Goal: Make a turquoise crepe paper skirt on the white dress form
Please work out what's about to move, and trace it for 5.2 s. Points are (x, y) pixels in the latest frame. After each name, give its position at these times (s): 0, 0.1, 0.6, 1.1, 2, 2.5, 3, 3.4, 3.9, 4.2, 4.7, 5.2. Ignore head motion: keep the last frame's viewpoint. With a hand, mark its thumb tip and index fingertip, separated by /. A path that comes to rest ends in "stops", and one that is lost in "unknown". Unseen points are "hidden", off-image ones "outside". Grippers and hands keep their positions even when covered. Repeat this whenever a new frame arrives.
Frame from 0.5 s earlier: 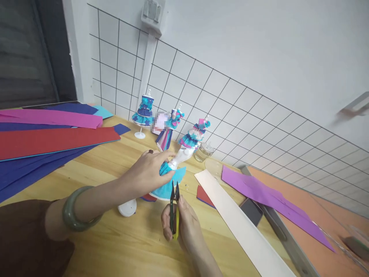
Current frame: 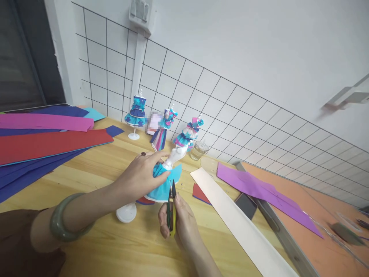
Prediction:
white dress form with turquoise crepe paper skirt: (163, 176) (164, 176) (166, 180) (166, 180) (167, 181) (167, 181) (167, 181) (166, 181) (166, 180) (165, 177) (160, 174) (150, 190)
black and yellow thread snips: (172, 206) (172, 206) (174, 207) (176, 204) (178, 206) (179, 206) (180, 204) (179, 201) (178, 200) (176, 204) (204, 192) (195, 194)
left hand: (168, 171)/(173, 155) (168, 172)/(173, 156) (171, 173)/(173, 155) (172, 172)/(173, 155) (173, 174)/(173, 154) (174, 174)/(173, 154) (173, 174)/(174, 154) (173, 174)/(174, 154) (173, 174)/(174, 156) (170, 169)/(169, 152) (166, 161)/(165, 146) (157, 180)/(171, 170)
right hand: (176, 193)/(165, 207) (176, 193)/(165, 206) (179, 192)/(167, 206) (180, 192)/(167, 208) (181, 192)/(170, 208) (182, 192)/(170, 207) (182, 191)/(174, 205) (180, 191)/(176, 205) (180, 191)/(177, 205) (179, 191)/(173, 207) (201, 190)/(195, 193) (180, 202)/(183, 190)

